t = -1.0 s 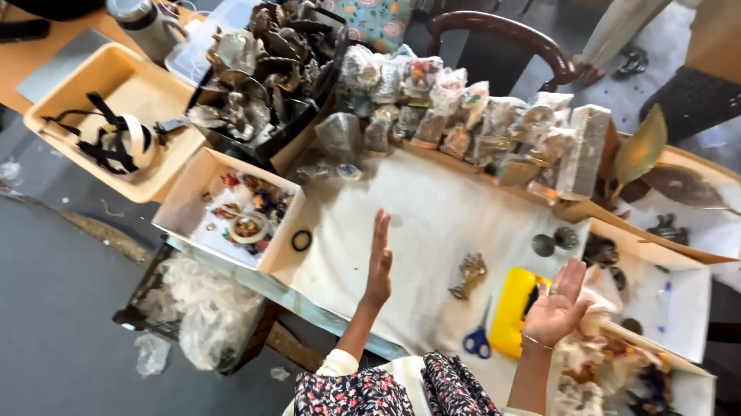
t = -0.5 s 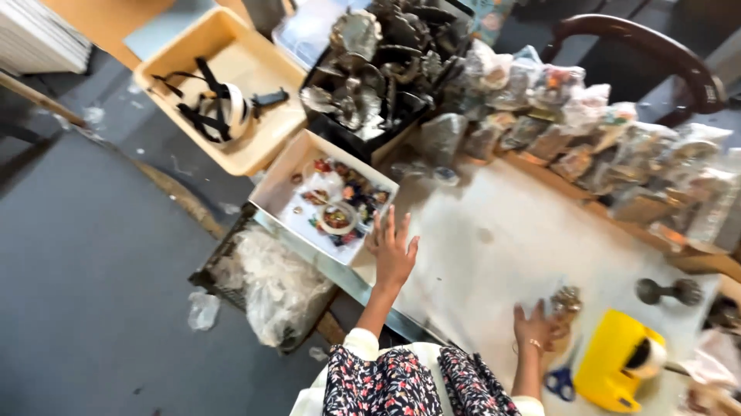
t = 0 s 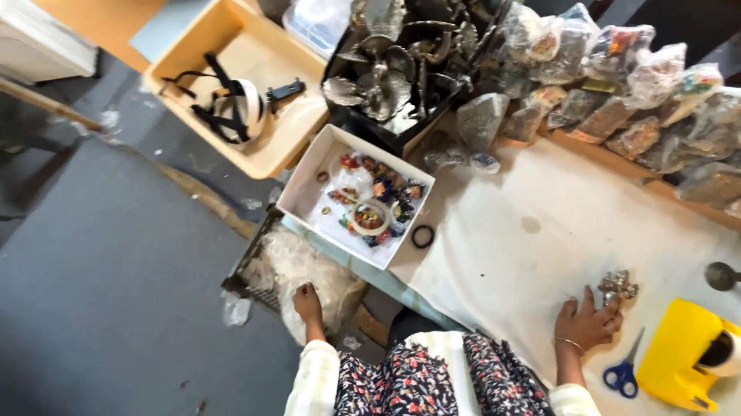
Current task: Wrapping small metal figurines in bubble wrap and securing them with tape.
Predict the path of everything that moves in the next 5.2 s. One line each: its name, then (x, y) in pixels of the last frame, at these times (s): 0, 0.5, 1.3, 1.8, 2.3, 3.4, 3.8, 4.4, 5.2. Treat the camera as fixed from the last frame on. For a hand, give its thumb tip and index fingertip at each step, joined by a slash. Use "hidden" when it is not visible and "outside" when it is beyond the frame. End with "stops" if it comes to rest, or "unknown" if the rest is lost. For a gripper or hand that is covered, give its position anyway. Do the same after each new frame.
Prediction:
clear bubble wrap sheet: hidden hidden (332, 272) (349, 304) (528, 258) (501, 268) (497, 270) (529, 226) (559, 235)
left hand: (304, 283)/(304, 284) (309, 268)/(304, 269) (349, 274)/(358, 265) (312, 286)/(313, 281) unknown
right hand: (571, 301)/(585, 293) (583, 309)/(597, 296) (370, 297)/(345, 277) (400, 320)/(383, 316) (613, 301)/(604, 297) (515, 302)/(526, 290) (523, 313)/(530, 306) (533, 306)/(543, 297) (592, 274)/(617, 254)

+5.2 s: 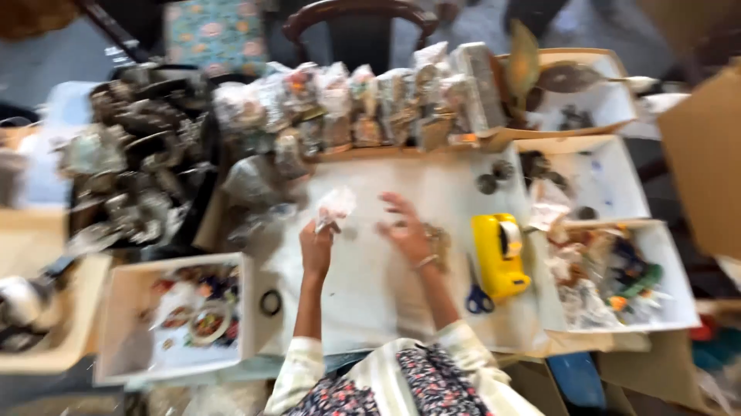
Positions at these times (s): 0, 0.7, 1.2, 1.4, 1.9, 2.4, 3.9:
clear bubble wrap sheet: (338, 210) (361, 226) (376, 224) (380, 227) (362, 217) (361, 228) (348, 262)
left hand: (323, 211)/(339, 219) (339, 225)/(341, 217) (342, 234)/(347, 227) (343, 242)/(353, 235) (350, 278)/(361, 272) (357, 265)/(353, 273) (332, 294)/(315, 280)
right hand: (381, 223)/(387, 198) (373, 229)/(383, 225) (409, 214)/(409, 211) (417, 219)/(419, 207) (402, 258)/(398, 252) (389, 280)/(386, 279) (401, 300)/(395, 300)

